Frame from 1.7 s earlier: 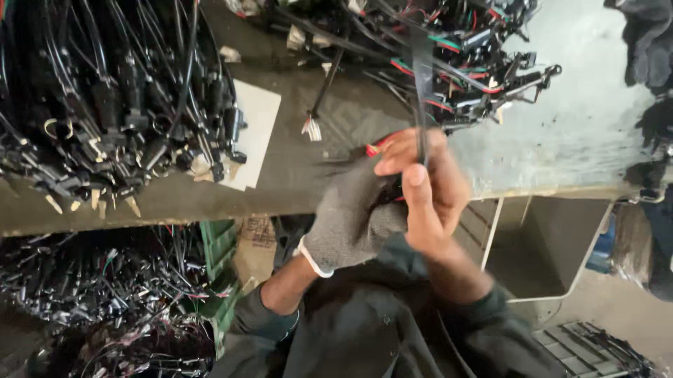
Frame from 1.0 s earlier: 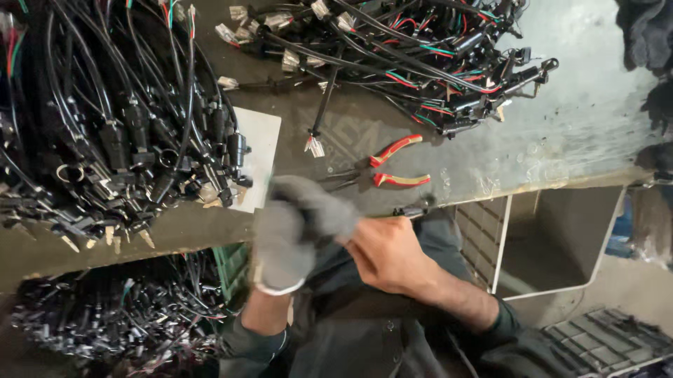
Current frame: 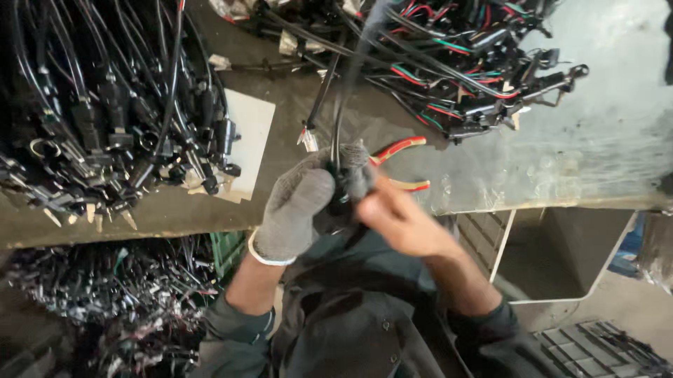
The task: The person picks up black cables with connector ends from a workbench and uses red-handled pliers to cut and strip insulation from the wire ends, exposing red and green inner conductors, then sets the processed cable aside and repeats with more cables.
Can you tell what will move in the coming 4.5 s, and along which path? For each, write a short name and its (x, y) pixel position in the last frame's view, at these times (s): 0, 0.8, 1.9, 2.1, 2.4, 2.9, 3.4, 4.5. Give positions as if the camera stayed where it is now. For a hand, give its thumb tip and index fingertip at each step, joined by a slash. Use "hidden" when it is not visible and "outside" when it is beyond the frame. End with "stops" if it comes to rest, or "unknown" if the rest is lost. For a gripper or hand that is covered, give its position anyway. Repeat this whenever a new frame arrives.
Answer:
red-handled pliers: (387, 158) (387, 158) (387, 158) (387, 158) (387, 158) (387, 158) (382, 167) (380, 189)
black cable with key switch: (338, 121) (283, 213) (280, 187) (286, 214) (307, 217) (331, 127) (313, 104) (376, 130)
left hand: (334, 191)/(350, 164) (362, 228)/(357, 204) (353, 223)/(346, 192) (359, 234)/(367, 205) (360, 247)/(369, 218) (372, 197)/(378, 170) (340, 187)/(345, 168) (367, 224)/(340, 168)
right hand: (374, 194)/(355, 160) (371, 218)/(367, 188) (361, 221)/(353, 205) (365, 222)/(350, 204) (362, 234)/(342, 221) (385, 199)/(381, 174) (381, 186)/(397, 151) (373, 194)/(377, 175)

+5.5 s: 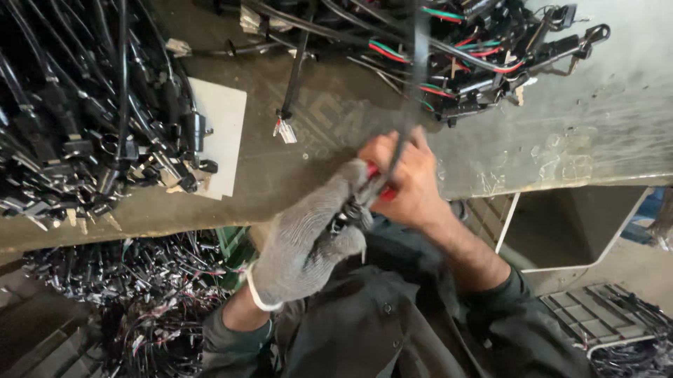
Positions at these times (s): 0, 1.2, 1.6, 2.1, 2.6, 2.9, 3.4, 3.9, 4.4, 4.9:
red-handled pliers: (379, 183) (367, 137) stops
black cable with key switch: (408, 121) (132, 35) hidden hidden hidden hidden hidden hidden hidden hidden
black cable with key switch: hidden hidden hidden (422, 84) (325, 244) (266, 186) (430, 218) (266, 154) (265, 197) (265, 177)
pile of black keyed cables: (89, 110) (45, 123) outside (36, 118) stops
left hand: (361, 231)/(350, 170) (219, 85)/(194, 43) (89, 71)/(61, 36) (357, 206)/(345, 155) (326, 197)/(360, 188) (270, 196)/(309, 182) (401, 244)/(408, 235) (329, 169)/(330, 145) (353, 199)/(334, 154) (349, 189)/(344, 153)
right hand: (339, 181)/(373, 169) outside outside (426, 141)/(401, 143) (345, 243)/(337, 227) (332, 201)/(349, 183) (586, 120)/(513, 186) (358, 178)/(347, 150) (367, 188)/(359, 156) (357, 190)/(347, 181)

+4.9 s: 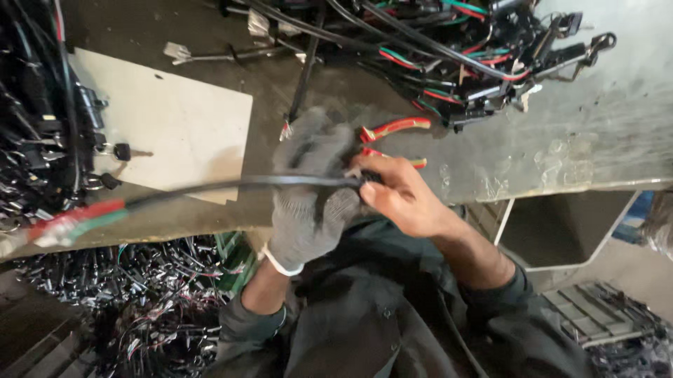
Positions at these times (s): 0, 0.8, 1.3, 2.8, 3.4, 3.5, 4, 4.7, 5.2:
red-handled pliers: (374, 141) (374, 141) (380, 141) (378, 185) (371, 189) (375, 190) (359, 154) stops
black cable with key switch: (268, 181) (274, 126) (288, 95) (397, 108) (427, 144) (419, 133) (82, 87) (112, 69) (112, 69)
black cable with key switch: hidden hidden hidden hidden hidden hidden hidden (418, 106) (316, 228)
left hand: (353, 193)/(348, 156) (344, 203)/(353, 185) (308, 185)/(316, 167) (336, 194)/(322, 165) (362, 243)/(356, 174) (364, 241)/(354, 171) (155, 127)/(57, 96) (386, 202)/(388, 189) (306, 227)/(329, 206)
right hand: (361, 193)/(350, 184) (351, 202)/(337, 172) (372, 162)/(393, 128) (378, 188)/(383, 169) (333, 191)/(367, 169) (342, 196)/(369, 171) (397, 120)/(422, 72) (451, 151)/(412, 130) (350, 242)/(349, 224)

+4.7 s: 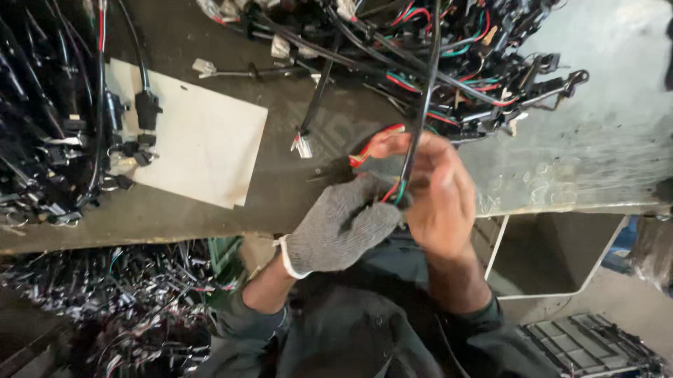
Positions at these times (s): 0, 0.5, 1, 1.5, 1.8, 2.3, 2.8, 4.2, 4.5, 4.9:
red-handled pliers: (362, 160) (362, 160) (362, 160) (362, 160) (362, 160) (362, 160) (362, 160) (362, 160) (362, 171) (415, 181)
black cable with key switch: (419, 126) (326, 238) (434, 262) (420, 228) (340, 149) (272, 211) (270, 204) (315, 120) (274, 115) (392, 133)
left hand: (386, 215)/(388, 203) (311, 232)/(333, 214) (412, 268)/(409, 247) (402, 252)/(389, 224) (328, 196)/(350, 197) (348, 212)/(329, 193) (350, 214)/(336, 185) (340, 200)/(351, 177) (307, 190)/(319, 167) (337, 219)/(353, 194)
right hand: (448, 166)/(413, 146) (350, 253)/(350, 235) (496, 242)/(449, 251) (653, 148)/(602, 212) (443, 118)/(401, 87) (359, 208)/(351, 180) (357, 208)/(350, 181) (353, 205)/(347, 168) (354, 208)/(367, 150) (386, 186)/(381, 165)

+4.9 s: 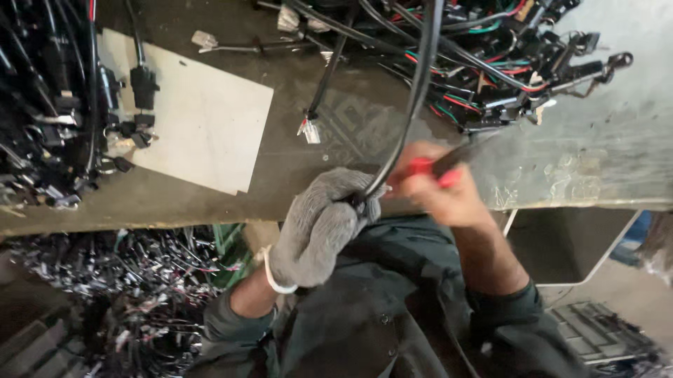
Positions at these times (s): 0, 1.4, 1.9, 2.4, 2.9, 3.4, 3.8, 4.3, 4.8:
red-handled pliers: (429, 171) (396, 194) (371, 193) (377, 191) (370, 176) (384, 140) stops
black cable with key switch: (410, 121) (406, 116) (399, 115) (442, 164) (407, 112) (42, 96) stops
black cable with key switch: hidden hidden hidden hidden hidden hidden (556, 128) (323, 246) (414, 249)
left hand: (344, 209)/(362, 183) (354, 200)/(338, 178) (329, 189)/(317, 166) (365, 247)/(361, 182) (330, 197)/(295, 146) (301, 168)/(261, 123) (424, 224)/(427, 172) (274, 191)/(309, 163) (406, 253)/(406, 219)
right hand: (395, 173)/(392, 152) (383, 198)/(399, 181) (351, 206)/(365, 180) (330, 193)/(363, 174) (352, 181)/(371, 149) (549, 33)/(546, 23) (579, 173)/(522, 181) (334, 245)/(339, 230) (458, 264)/(427, 233)

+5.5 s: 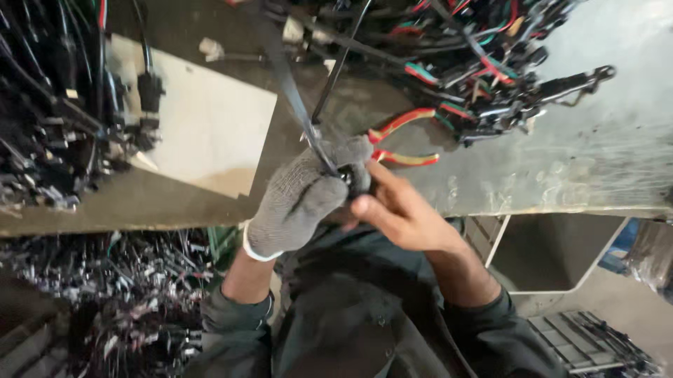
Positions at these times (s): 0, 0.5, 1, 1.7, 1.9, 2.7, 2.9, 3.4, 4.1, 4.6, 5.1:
red-handled pliers: (385, 145) (385, 145) (385, 145) (385, 145) (385, 145) (385, 145) (387, 157) (379, 188) (378, 196) (389, 196) (379, 201)
black cable with key switch: (300, 110) (265, 195) (269, 148) (279, 153) (286, 162) (276, 85) (304, 97) (429, 162) (393, 132) (405, 115) (428, 140)
left hand: (340, 191)/(352, 167) (363, 203)/(344, 173) (359, 198)/(347, 169) (374, 215)/(379, 166) (361, 234)/(367, 207) (304, 172)/(322, 144) (315, 182)/(327, 161) (335, 213)/(340, 163) (366, 232)/(338, 175) (350, 204)/(337, 172) (360, 246)/(358, 190)
right hand: (354, 204)/(346, 165) (375, 189)/(368, 165) (364, 194)/(359, 164) (364, 201)/(350, 198) (354, 215)/(352, 213) (350, 207)/(372, 141) (378, 173)/(399, 139) (365, 188)/(376, 171) (372, 202)/(372, 177) (385, 200)/(395, 184) (353, 194)/(375, 187)

